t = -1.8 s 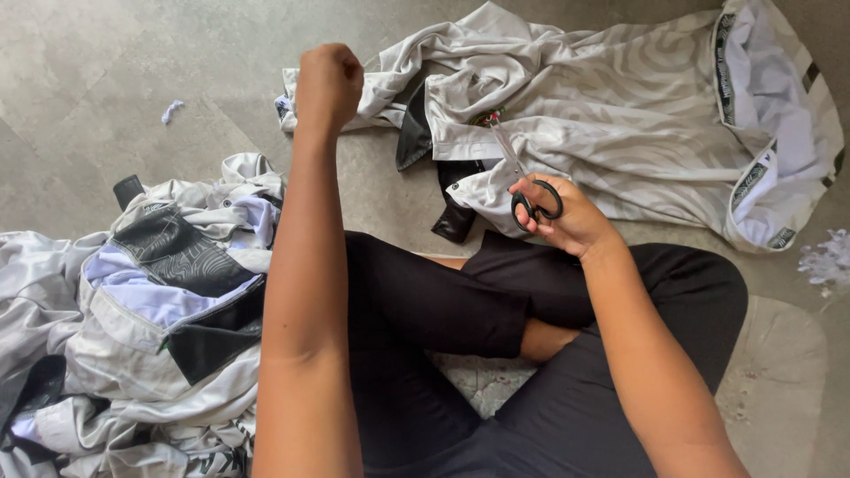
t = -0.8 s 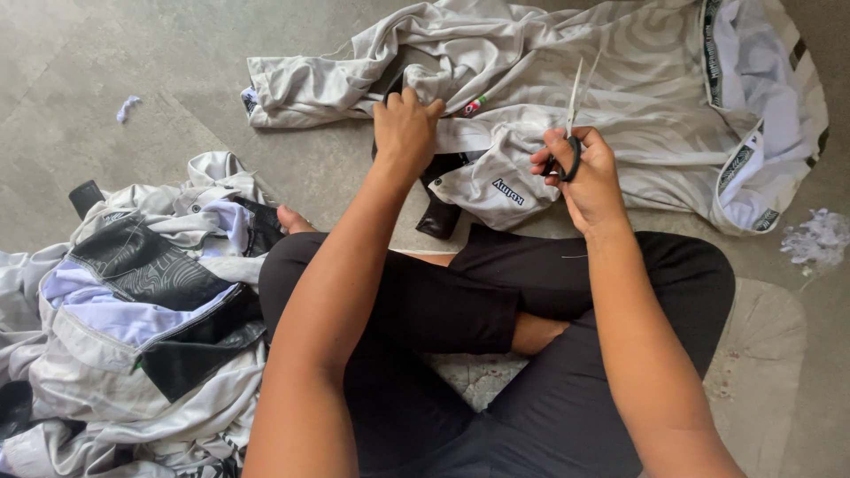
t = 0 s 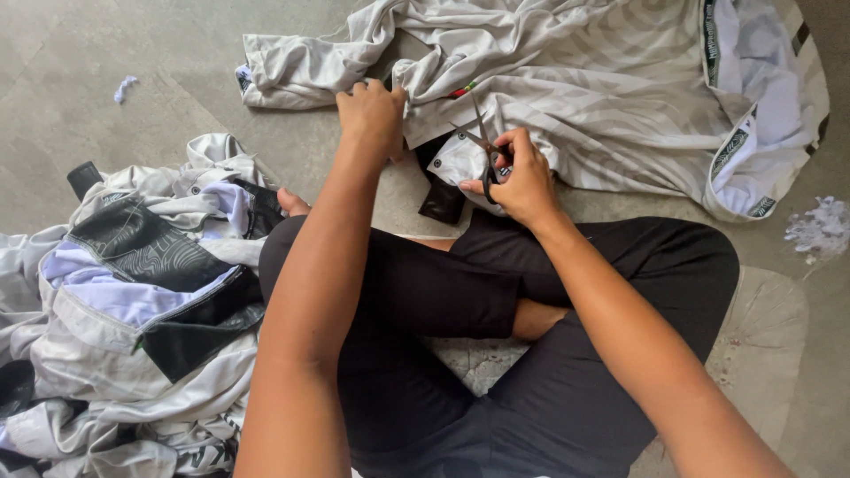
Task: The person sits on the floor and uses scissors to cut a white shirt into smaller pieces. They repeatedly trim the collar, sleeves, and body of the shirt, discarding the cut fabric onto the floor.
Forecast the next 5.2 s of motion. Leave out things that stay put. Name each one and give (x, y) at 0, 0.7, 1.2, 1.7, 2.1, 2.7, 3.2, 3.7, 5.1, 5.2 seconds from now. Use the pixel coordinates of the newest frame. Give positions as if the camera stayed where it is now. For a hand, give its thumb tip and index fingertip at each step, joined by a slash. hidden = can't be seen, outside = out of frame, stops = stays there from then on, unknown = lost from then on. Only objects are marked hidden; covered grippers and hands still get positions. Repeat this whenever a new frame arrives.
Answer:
black-handled scissors: (486, 147) (611, 106) (623, 108) (614, 107) (613, 109) (607, 105) (618, 98) (616, 98) (602, 104) (578, 107)
white patterned shirt with black collar: (578, 100) (565, 92) (567, 92) (562, 91) (566, 90) (564, 88) (557, 94) (551, 95) (528, 87) (528, 86)
left hand: (401, 149)/(398, 99) (392, 51)/(373, 53) (364, 70)/(356, 34) (455, 117)/(445, 101) (474, 108)/(469, 119) (508, 124)/(485, 113) (559, 198)/(575, 189) (403, 89)/(387, 51) (438, 104)/(460, 88) (436, 95)/(452, 87)
right hand: (465, 186)/(500, 148) (579, 121)/(598, 111) (595, 109)/(586, 106) (587, 111)/(585, 111) (583, 119)/(580, 117) (576, 119)/(593, 122) (584, 108)/(601, 102) (584, 102)/(609, 100) (573, 117)/(598, 103) (552, 121)/(573, 106)

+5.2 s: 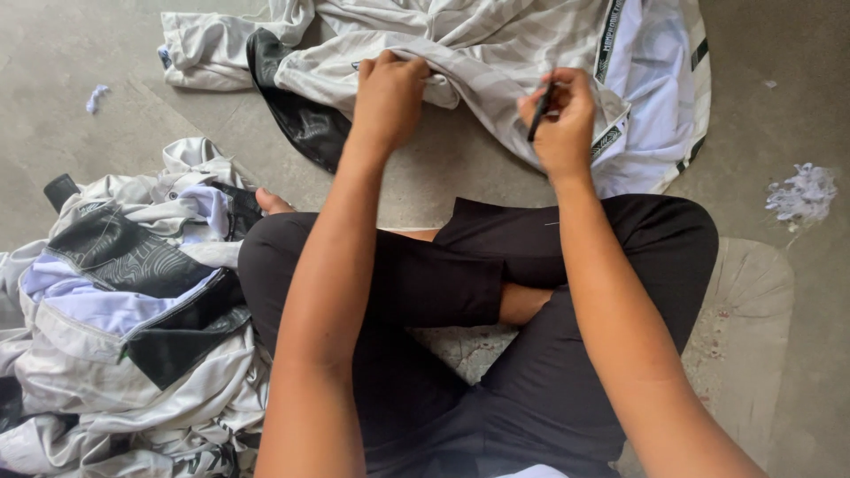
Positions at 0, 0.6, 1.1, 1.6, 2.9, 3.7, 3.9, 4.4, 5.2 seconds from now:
black-handled scissors: (550, 85) (533, 92) (513, 131) (677, 47) (490, 89) (488, 83) (490, 92) (563, 39) (559, 44)
white patterned shirt with black collar: (498, 66) (474, 62) (468, 60) (473, 48) (472, 52) (463, 41) (463, 41) (475, 49) (471, 36)
left hand: (408, 83)/(425, 73) (337, 6)/(346, 12) (330, 29)/(328, 31) (338, 22)/(334, 47) (394, 105)/(345, 116) outside outside (502, 125)/(486, 52) (469, 77)/(478, 71)
right hand: (525, 100)/(544, 84) (518, 108)/(531, 94) (516, 145)/(518, 121) (636, 63)/(676, 41) (467, 125)/(489, 87) (458, 124)/(481, 89) (462, 128)/(478, 94) (529, 53)/(547, 41) (519, 72)/(539, 52)

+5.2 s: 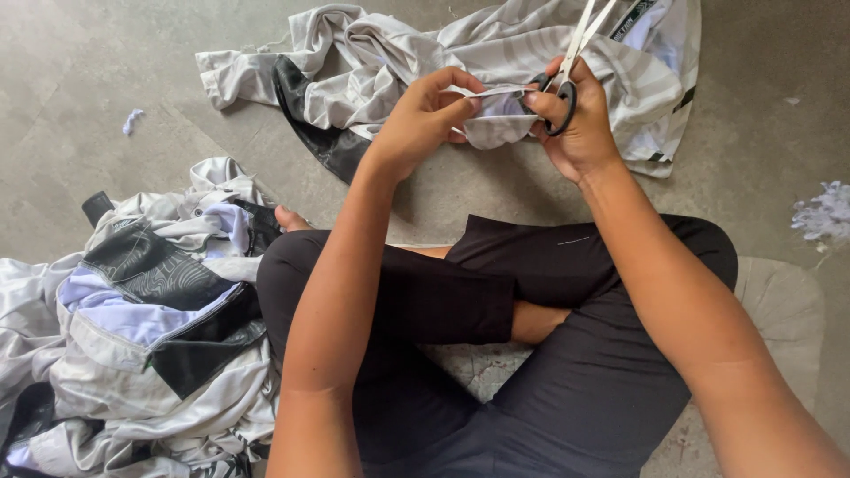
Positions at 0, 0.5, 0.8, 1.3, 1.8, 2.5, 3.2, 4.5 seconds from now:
black-handled scissors: (566, 69) (640, 40) (668, 58) (709, 82) (726, 84) (632, 71) (578, 98) (550, 116)
white patterned shirt with black collar: (478, 64) (483, 75) (494, 72) (505, 87) (496, 96) (487, 103) (475, 94) (458, 95)
left hand: (477, 103)/(485, 97) (436, 145)/(405, 125) (377, 96)/(365, 27) (360, 147)/(308, 114) (358, 124)/(352, 107) (412, 148)/(427, 136) (478, 131)/(486, 118) (416, 94)/(420, 93)
right hand: (527, 97)/(546, 77) (596, 54)/(637, 39) (627, 68)/(675, 60) (673, 97)/(703, 86) (690, 85)/(717, 84) (588, 97)/(616, 75) (541, 125)/(563, 99) (538, 148)/(550, 121)

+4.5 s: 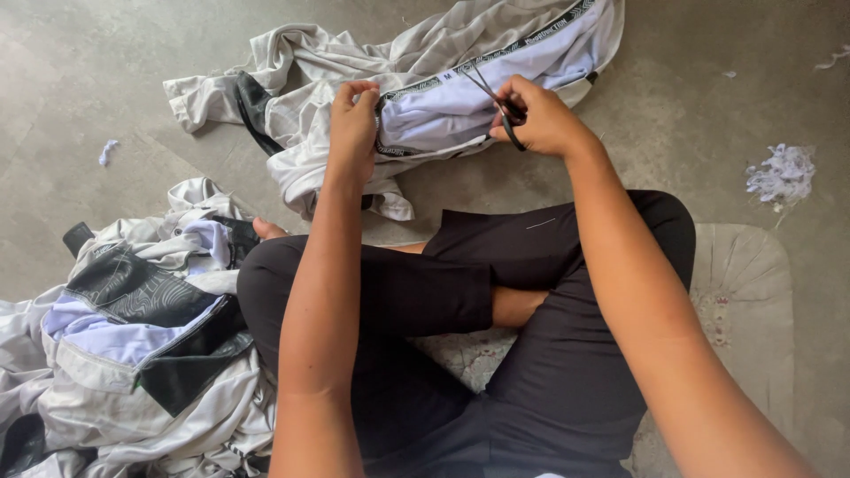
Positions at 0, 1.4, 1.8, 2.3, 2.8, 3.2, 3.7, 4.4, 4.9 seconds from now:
black-handled scissors: (499, 102) (596, 85) (598, 81) (657, 47) (695, 66) (644, 31) (631, 36) (647, 23) (723, 42)
white patterned shirt with black collar: (412, 90) (408, 99) (405, 96) (404, 94) (414, 93) (415, 94) (428, 105) (441, 110) (464, 122)
left hand: (373, 93)/(377, 93) (392, 142)/(391, 142) (388, 143)/(389, 142) (385, 136)/(383, 133) (406, 138)/(391, 135) (405, 129)/(407, 134) (491, 191)/(493, 198) (486, 192)/(453, 201) (418, 136)/(410, 82)
right hand: (493, 133)/(500, 107) (577, 96)/(592, 88) (574, 93)/(599, 88) (639, 42)/(649, 37) (671, 70)/(682, 66) (612, 38)/(639, 28) (601, 33)/(628, 37) (620, 44)/(644, 24) (731, 42)/(726, 39)

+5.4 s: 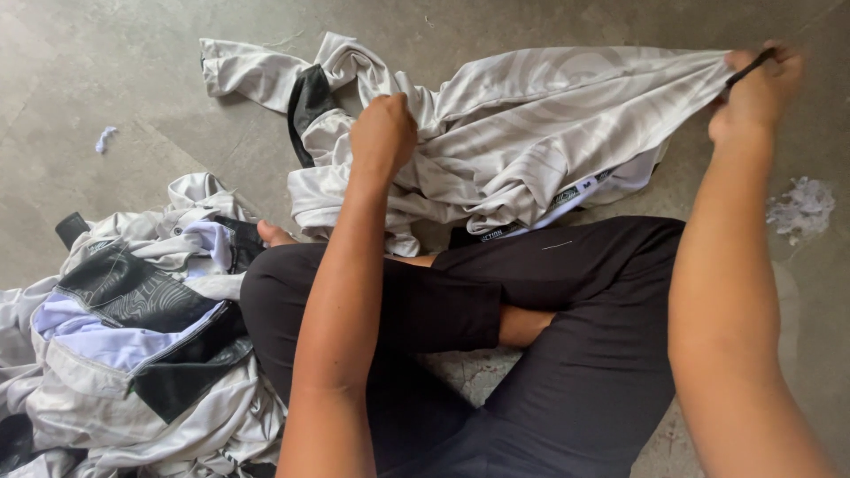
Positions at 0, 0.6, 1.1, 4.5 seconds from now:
black-handled scissors: (770, 53) (768, 52) hidden (738, 82)
white patterned shirt with black collar: (485, 139) (472, 127) hidden (524, 114)
left hand: (403, 120)/(402, 120) (366, 61)/(367, 65) (386, 77)/(385, 60) (667, 115)/(672, 110)

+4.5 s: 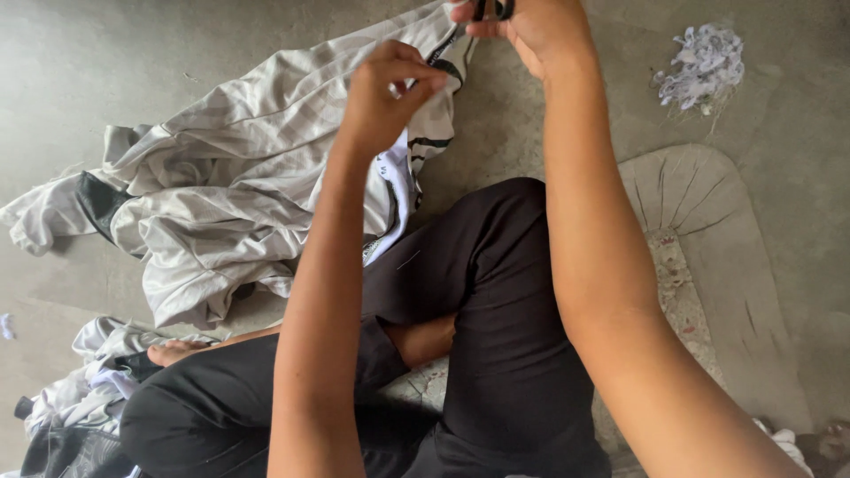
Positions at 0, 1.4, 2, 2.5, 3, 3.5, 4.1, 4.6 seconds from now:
black-handled scissors: (491, 8) outside (415, 23) (395, 82) (412, 25) (354, 51) (307, 81) (335, 81)
white patterned shirt with black collar: (272, 173) (279, 157) (253, 175) (245, 184) (243, 186) (231, 196) (214, 205) (222, 206)
left hand: (442, 81)/(446, 71) (408, 89)/(394, 70) (426, 164)/(430, 161) (352, 67)/(363, 88) (357, 104)/(347, 75) (335, 121)/(328, 117) (322, 124)/(326, 129) (300, 119)/(308, 122)
right hand: outside outside (407, 57)/(416, 21) (407, 124)/(383, 94) (393, 67)/(402, 29) (348, 89)/(350, 48) (311, 123)/(303, 82) (326, 127)/(328, 73)

